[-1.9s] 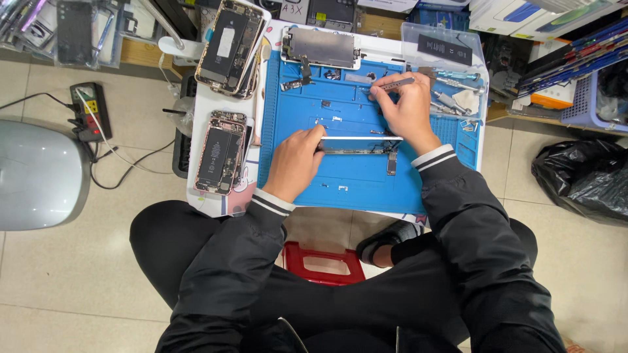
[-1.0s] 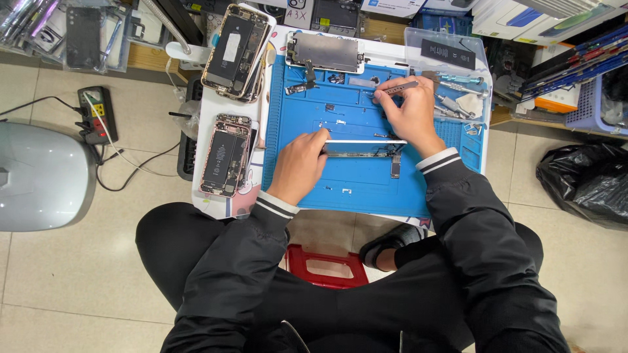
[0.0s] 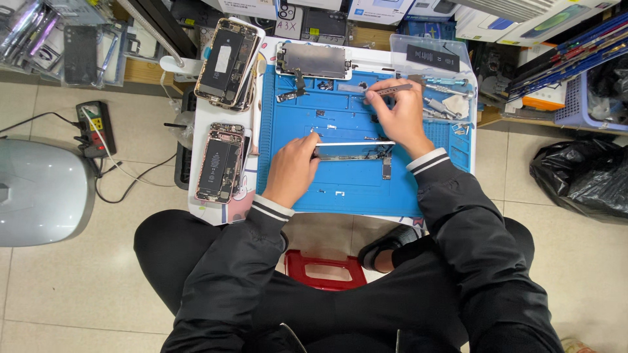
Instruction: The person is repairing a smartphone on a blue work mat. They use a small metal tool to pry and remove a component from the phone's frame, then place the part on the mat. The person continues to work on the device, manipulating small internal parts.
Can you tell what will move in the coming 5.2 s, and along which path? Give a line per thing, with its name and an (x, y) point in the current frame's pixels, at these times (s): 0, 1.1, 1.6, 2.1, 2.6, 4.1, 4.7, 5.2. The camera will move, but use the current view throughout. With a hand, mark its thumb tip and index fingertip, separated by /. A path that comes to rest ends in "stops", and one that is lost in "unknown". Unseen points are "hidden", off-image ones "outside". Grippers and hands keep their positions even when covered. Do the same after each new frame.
opened white smartphone with raised screen: (354, 150) (353, 151) (355, 151) (356, 152) (338, 150) (335, 150) (324, 151) (321, 152)
metal tweezers: (391, 89) (424, 147) stops
silver precision screwdriver: (439, 107) (439, 107) (440, 106) (435, 115) (353, 143) (348, 149) (334, 156) hidden
right hand: (368, 89)/(367, 90) (414, 147)/(429, 119) (433, 104)/(439, 99) (417, 111)/(417, 107) (337, 142)/(346, 146) (338, 147)/(344, 148) (330, 154)/(332, 149) (326, 148)/(329, 143)

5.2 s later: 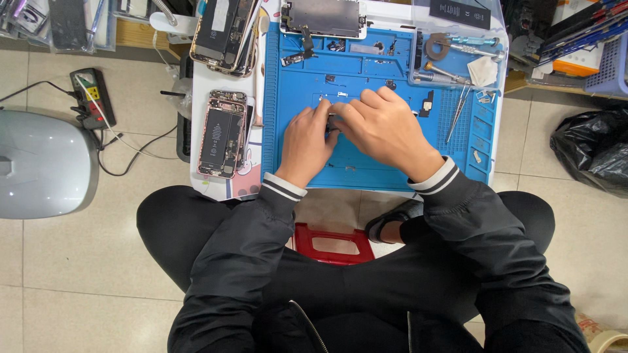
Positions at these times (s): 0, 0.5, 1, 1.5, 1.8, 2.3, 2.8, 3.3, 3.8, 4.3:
opened white smartphone with raised screen: (333, 123) (337, 121) (337, 121) (337, 122) (338, 122) (338, 119) (337, 120) (338, 121) (346, 121) (357, 121)
right hand: (339, 119)/(342, 113) (341, 110)/(340, 106) (347, 116)/(342, 107) (347, 112)/(345, 112) (350, 110)/(346, 110) (352, 109)/(343, 104) (350, 112)/(342, 106) (351, 112)/(344, 110) (364, 112)/(351, 108) (372, 127)/(363, 124)

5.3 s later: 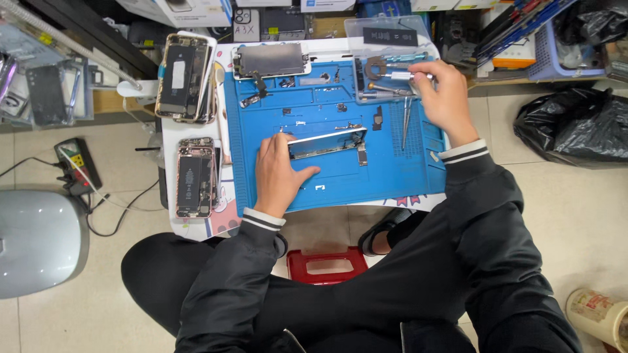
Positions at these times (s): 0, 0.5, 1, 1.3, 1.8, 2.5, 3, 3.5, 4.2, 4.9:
metal tweezers: (405, 123) (405, 123) (405, 123) (413, 118) (366, 173) (348, 157) (344, 160) (347, 158) (341, 157) (349, 154)
left hand: (318, 171)/(293, 144) (314, 173)/(293, 148) (313, 173)/(293, 147) (311, 172)/(293, 147) (311, 170)/(292, 147) (309, 168)/(292, 147) (310, 169)/(292, 149) (312, 168)/(293, 148) (304, 165)/(292, 148) (307, 169)/(292, 147)
right hand: (418, 72)/(408, 68) (411, 85)/(404, 79) (403, 123)/(400, 103) (402, 117)/(393, 115) (352, 169)/(354, 162) (340, 163)/(337, 158) (339, 163)/(334, 161) (333, 160)/(331, 158) (323, 163)/(321, 161) (329, 157)/(329, 160)

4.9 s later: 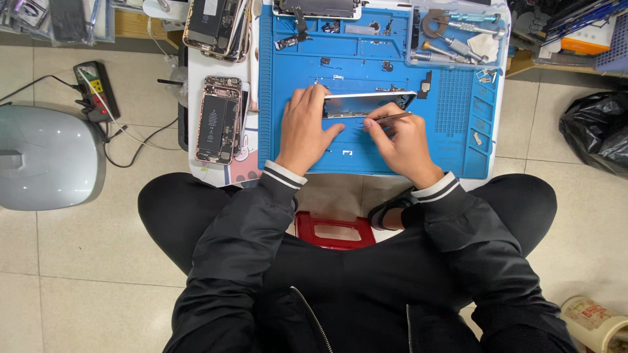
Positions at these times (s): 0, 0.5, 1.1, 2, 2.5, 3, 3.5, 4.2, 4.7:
metal tweezers: (391, 119) (385, 122) (375, 129) (372, 128) (373, 129) (439, 69) (405, 26) (401, 28) (400, 26)
left hand: (340, 128)/(328, 101) (347, 131)/(331, 99) (340, 126)/(331, 99) (335, 117)/(330, 101) stops
right hand: (368, 119)/(366, 122) (365, 126)/(362, 124) (359, 129)/(359, 129) (357, 128)/(357, 128) (356, 130)/(357, 130) (402, 62)/(402, 66) (381, 29)/(380, 36) stops

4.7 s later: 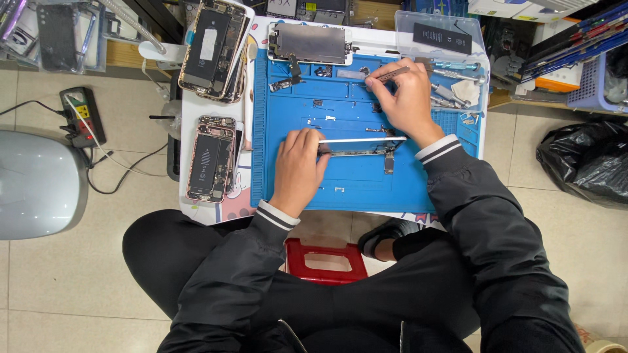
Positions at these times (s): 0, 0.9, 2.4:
metal tweezers: (389, 75) (378, 171) (354, 163)
right hand: (367, 78)/(368, 82) (355, 165)/(356, 168) (343, 159)/(343, 160)

